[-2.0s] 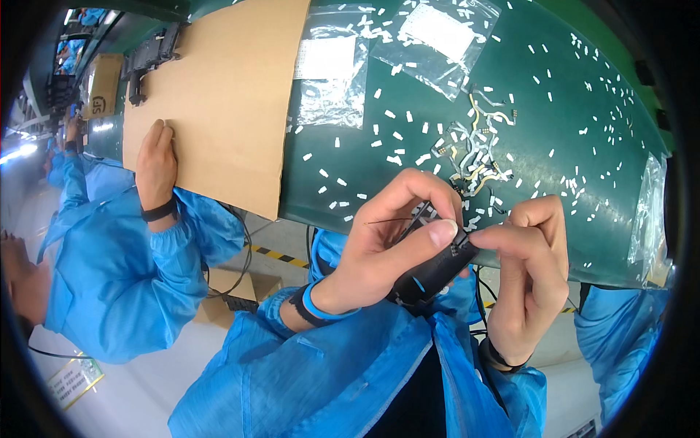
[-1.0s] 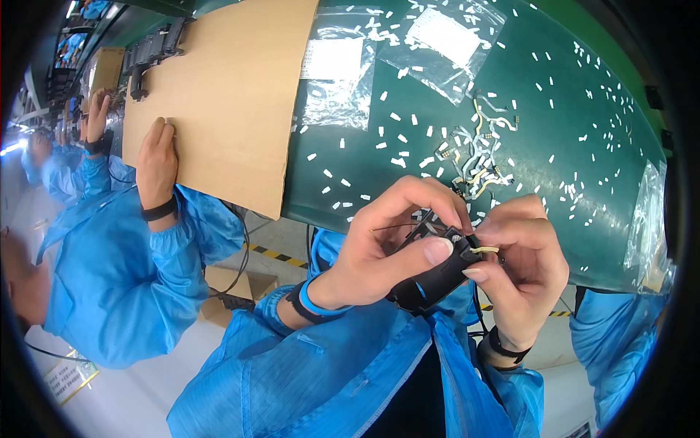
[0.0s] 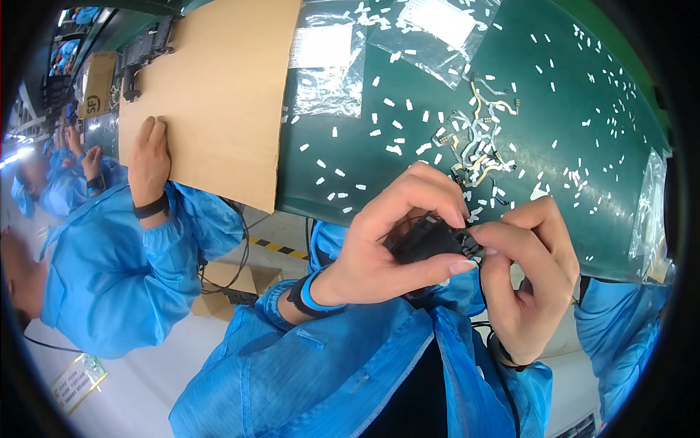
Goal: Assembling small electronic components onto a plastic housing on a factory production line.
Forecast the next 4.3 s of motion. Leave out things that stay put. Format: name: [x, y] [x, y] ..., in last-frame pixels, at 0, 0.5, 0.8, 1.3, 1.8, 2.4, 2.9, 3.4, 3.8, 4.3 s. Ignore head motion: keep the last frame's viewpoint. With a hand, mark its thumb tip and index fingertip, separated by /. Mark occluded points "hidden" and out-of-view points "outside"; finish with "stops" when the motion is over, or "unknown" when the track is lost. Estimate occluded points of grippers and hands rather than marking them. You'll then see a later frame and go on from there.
black plastic housing: [429, 243] [427, 276] [430, 270] [434, 267] [429, 259] [438, 267] [438, 258] [442, 255] [458, 218] [470, 212]
left hand: [463, 275]/[459, 218] [436, 253]/[457, 230] [448, 289]/[464, 221] [450, 283]/[460, 223] [450, 317]/[470, 247] [452, 295]/[466, 256] [454, 260]/[464, 241] [449, 241]/[462, 218] [471, 245]/[453, 219] [451, 227]/[452, 211]
right hand: [498, 247]/[481, 230] [476, 276]/[476, 260] [466, 281]/[488, 272] [475, 265]/[498, 259] [479, 280]/[482, 261] [481, 275]/[487, 274] [478, 254]/[474, 260] [465, 243]/[495, 208] [484, 234]/[519, 195] [488, 227]/[522, 204]

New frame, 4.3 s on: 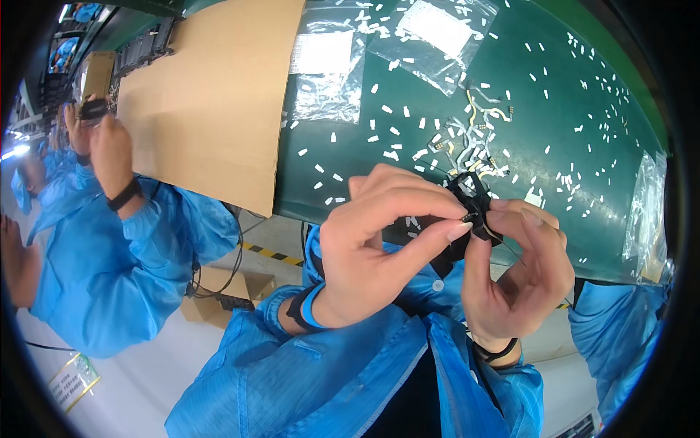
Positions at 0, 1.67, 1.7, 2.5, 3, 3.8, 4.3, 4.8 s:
black plastic housing: [465, 214] [459, 244] [459, 243] [460, 228] [437, 148] [436, 146] [458, 161] [467, 166]
left hand: [446, 229]/[448, 213] [446, 227]/[455, 205] [447, 227]/[456, 202] [446, 237]/[454, 221] [418, 231]/[446, 208] [439, 224]/[455, 210] [448, 222]/[452, 207] [451, 224]/[461, 205]
right hand: [483, 229]/[516, 204] [484, 235]/[532, 206] [485, 235]/[533, 205] [495, 233]/[518, 212] [481, 209]/[489, 208] [478, 214]/[493, 198] [487, 216]/[494, 205] [490, 214]/[501, 203]

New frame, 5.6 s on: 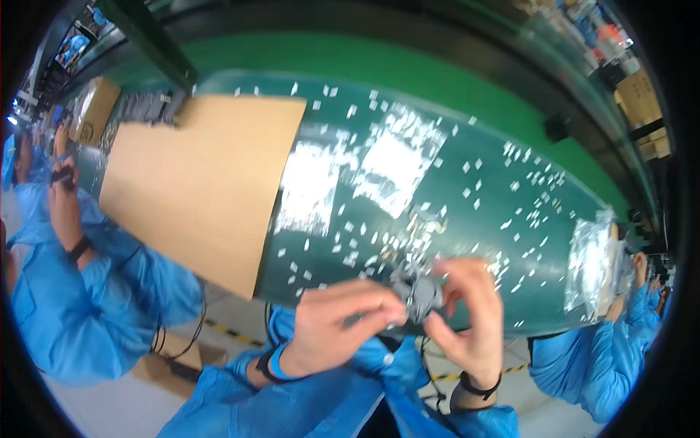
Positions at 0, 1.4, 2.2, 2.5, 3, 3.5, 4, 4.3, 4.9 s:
left hand: [394, 312]/[398, 304] [372, 290]/[378, 262] [380, 286]/[389, 266] [403, 296]/[414, 274] [392, 290]/[398, 278] [393, 290]/[399, 275] [392, 301]/[405, 289] [392, 300]/[406, 290] [401, 298]/[411, 285]
right hand: [432, 310]/[435, 272] [441, 280]/[445, 272] [444, 284]/[446, 276] [447, 287]/[452, 280] [449, 297]/[460, 285] [422, 298]/[424, 290] [424, 301]/[426, 300] [431, 293]/[431, 291] [428, 298]/[433, 289]

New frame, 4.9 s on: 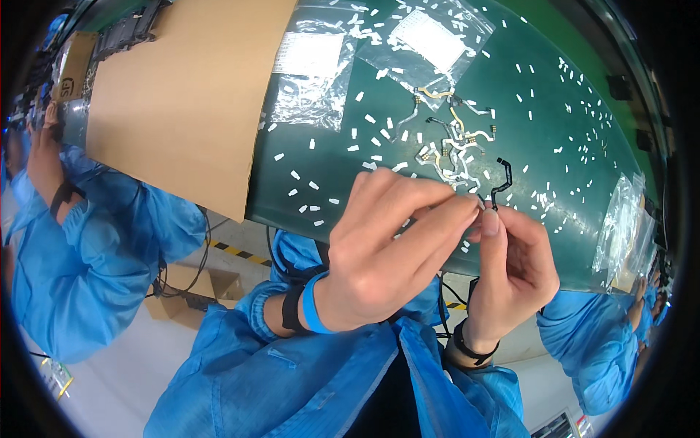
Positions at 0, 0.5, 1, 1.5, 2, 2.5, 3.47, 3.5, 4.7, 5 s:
black plastic housing with thin wire: hidden hidden hidden [90, 48] [159, 30] [164, 19] [476, 193] [478, 194] [374, 218] [398, 235]
black flex cable: [501, 186] [521, 192] [510, 195] [498, 199] [488, 210] [480, 206] [466, 260] [465, 261] [464, 246] [459, 239]
black plastic housing: hidden hidden hidden [104, 37] [187, 12] [192, 6] stops
left hand: [448, 216]/[467, 198] [407, 174]/[423, 149] [448, 226]/[455, 206] [163, 33]/[143, 10] [172, 19]/[156, 21] [190, 28]/outside [416, 279]/[370, 131] [417, 291]/[375, 131] [318, 271]/[389, 148] [367, 314]/[410, 159]
right hand: [479, 219]/[487, 208] [494, 226]/[500, 217] [478, 215]/[486, 204] [503, 210]/[505, 206] [495, 224]/[496, 219] [487, 219]/[489, 225] [492, 247]/[486, 245] [495, 249]/[488, 247] [461, 301]/[482, 302] [458, 288]/[472, 285]

